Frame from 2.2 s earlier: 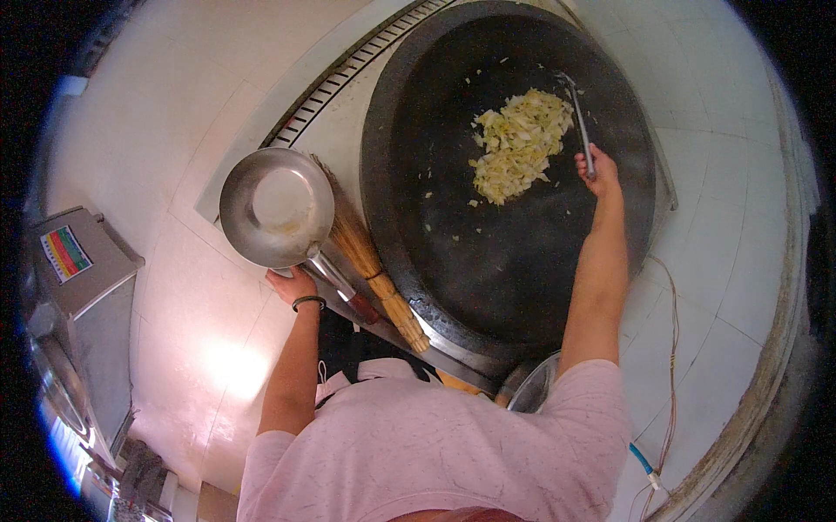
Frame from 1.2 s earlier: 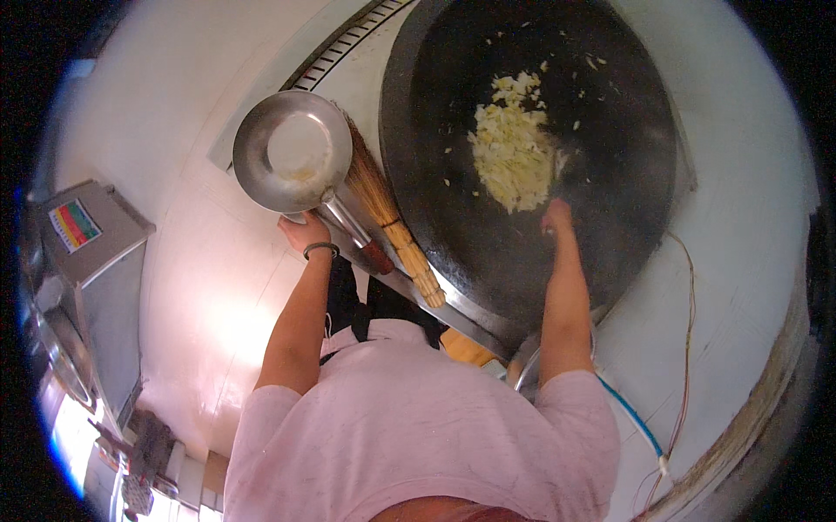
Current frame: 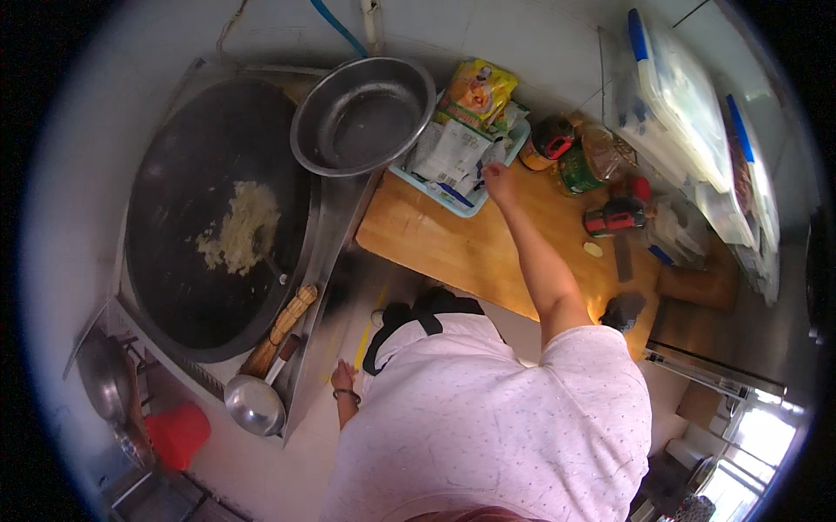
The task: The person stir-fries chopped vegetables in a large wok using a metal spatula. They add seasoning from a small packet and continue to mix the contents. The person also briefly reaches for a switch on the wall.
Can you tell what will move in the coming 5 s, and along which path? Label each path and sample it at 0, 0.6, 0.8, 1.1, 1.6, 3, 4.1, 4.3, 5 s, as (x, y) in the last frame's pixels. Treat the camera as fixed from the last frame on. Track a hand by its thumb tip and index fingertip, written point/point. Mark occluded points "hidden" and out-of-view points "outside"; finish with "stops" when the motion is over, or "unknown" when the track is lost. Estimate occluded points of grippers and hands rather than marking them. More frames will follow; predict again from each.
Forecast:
long-handled metal spatula: (272, 264) (272, 264) (272, 264) (272, 264) (263, 261) (234, 331) (240, 317) (243, 306) (256, 289)
white and blue seasoning packet: (455, 187) (438, 188) (364, 237) (295, 239) (227, 156) (218, 144) (201, 138) (236, 114) (436, 185)
left hand: (341, 358)/(350, 366) (373, 318)/(354, 309) (375, 283)/(347, 259) (298, 278)/(296, 267) (277, 251)/(298, 249) (267, 350)/(276, 352) (271, 339)/(280, 341) (268, 336)/(276, 336) (285, 303)/(295, 302)
right hand: (481, 170)/(485, 169) (451, 189)/(451, 183) (365, 213)/(370, 212) (294, 242)/(297, 240) (213, 167)/(236, 153) (199, 150)/(213, 138) (186, 143)/(198, 143) (222, 119)/(229, 113) (429, 190)/(428, 177)

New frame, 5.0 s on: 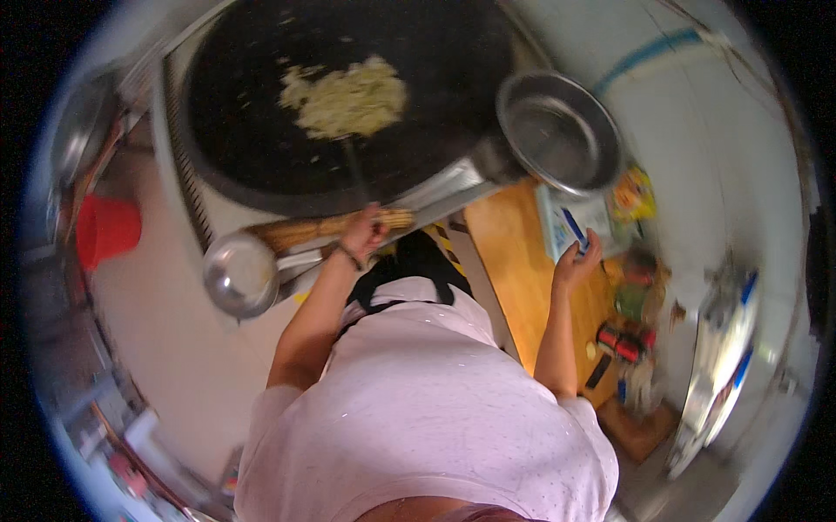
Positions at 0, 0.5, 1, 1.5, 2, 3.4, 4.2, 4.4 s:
long-handled metal spatula: (354, 167) (383, 119) (359, 79) (365, 65) (405, 80) (329, 68) (365, 103) (397, 114)
left hand: (373, 204)/(380, 211) (362, 251)/(372, 256) (295, 296)/(325, 290) (294, 290)/(316, 302) (298, 287)/(318, 297) (298, 284)/(315, 301) (311, 282)/(321, 300) (313, 283)/(324, 300)
right hand: (576, 237)/(583, 229) (440, 121)/(426, 111) (413, 69)/(409, 67) (404, 56)/(415, 51) (452, 63)/(454, 60) (369, 62)/(375, 51) (389, 72)/(389, 74) (447, 90)/(447, 86)

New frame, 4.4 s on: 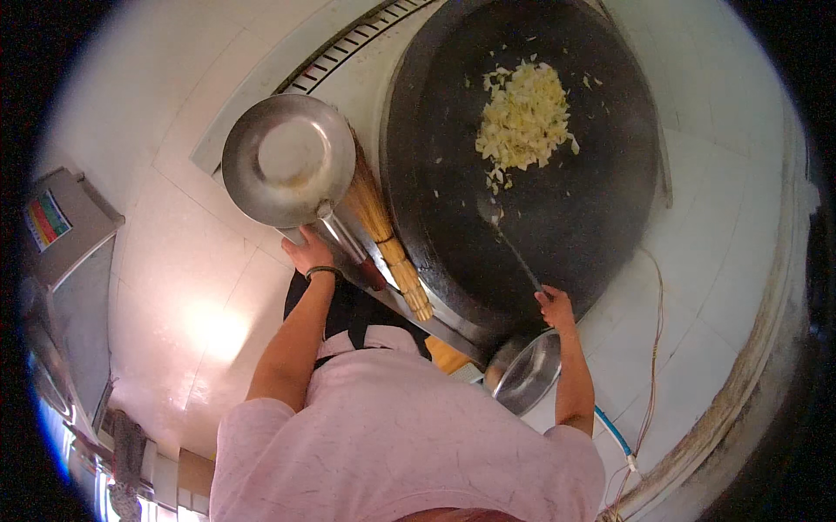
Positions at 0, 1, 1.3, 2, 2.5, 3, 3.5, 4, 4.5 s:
long-handled metal spatula: (512, 248) (558, 132) (548, 226) (589, 213) (597, 124) (610, 126) (561, 227) (556, 199) (541, 177)
right hand: (541, 285)/(543, 282) (563, 166)/(563, 161) (570, 260)/(576, 255) (599, 243)/(607, 243) (623, 178)/(631, 174) (620, 166)/(622, 165) (585, 276)/(586, 275) (573, 240)/(581, 238) (555, 209)/(552, 212)

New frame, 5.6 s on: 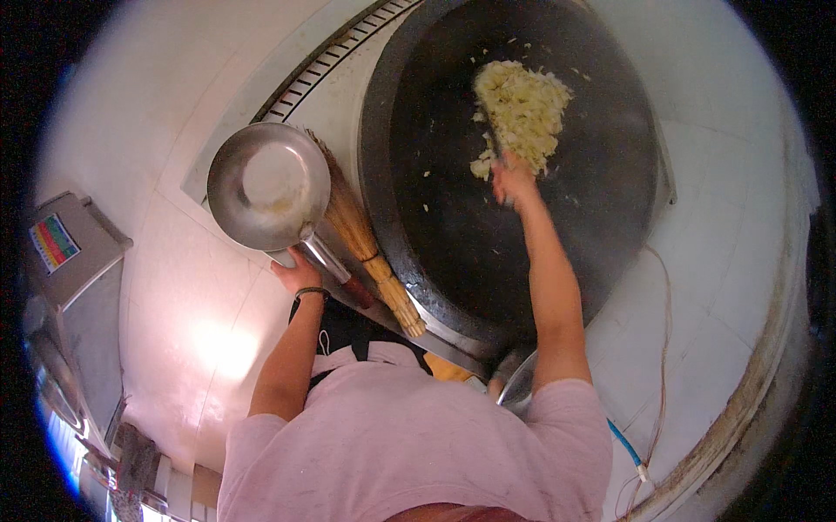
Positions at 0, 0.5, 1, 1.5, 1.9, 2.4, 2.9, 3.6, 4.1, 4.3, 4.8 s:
long-handled metal spatula: (492, 130) (483, 206) (514, 224) (563, 165) (549, 198) (584, 218) (571, 208) (560, 249) (540, 155) (547, 205) (529, 149)
right hand: (497, 168)/(500, 157) (518, 248)/(520, 229) (549, 267)/(547, 248) (577, 208)/(577, 197) (564, 241)/(572, 238) (600, 246)/(605, 245) (598, 247)/(603, 241) (594, 285)/(598, 273) (562, 202)/(565, 187) (580, 256)/(581, 238) (546, 195)/(546, 187)

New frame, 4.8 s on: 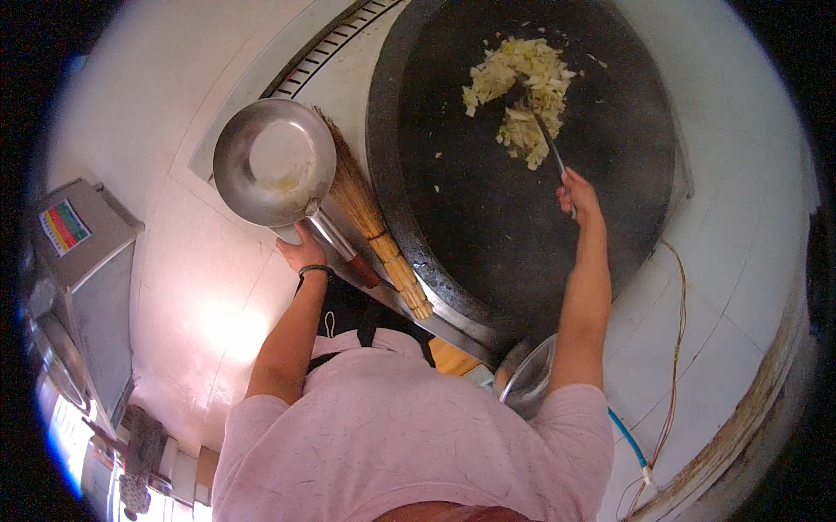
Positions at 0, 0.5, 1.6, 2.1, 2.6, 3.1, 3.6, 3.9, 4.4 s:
long-handled metal spatula: (543, 132) (528, 114) (535, 221) (567, 141) (545, 146) (509, 190) (550, 203) (574, 157) (551, 215)
right hand: (561, 180)/(562, 172) (530, 156)/(533, 148) (568, 270)/(571, 251) (583, 198)/(591, 187) (557, 184)/(565, 176) (543, 234)/(543, 223) (580, 241)/(579, 236) (584, 203)/(594, 199) (579, 253)/(582, 243)

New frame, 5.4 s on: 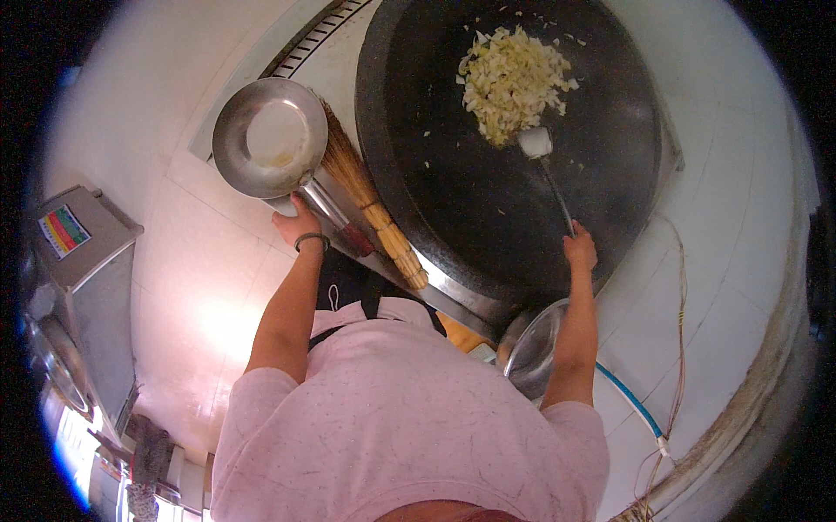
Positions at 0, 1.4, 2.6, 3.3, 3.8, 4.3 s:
long-handled metal spatula: (551, 183) (529, 193) (546, 264) (537, 241) (527, 220) (536, 230)
left hand: (295, 193)/(278, 212) (238, 272)/(245, 293) (274, 247)/(262, 257) (272, 242)/(258, 247) (269, 240)/(261, 251) (257, 205)/(285, 211)
right hand: (569, 237)/(577, 220) (520, 244)/(531, 233) (652, 479)/(671, 471) unknown

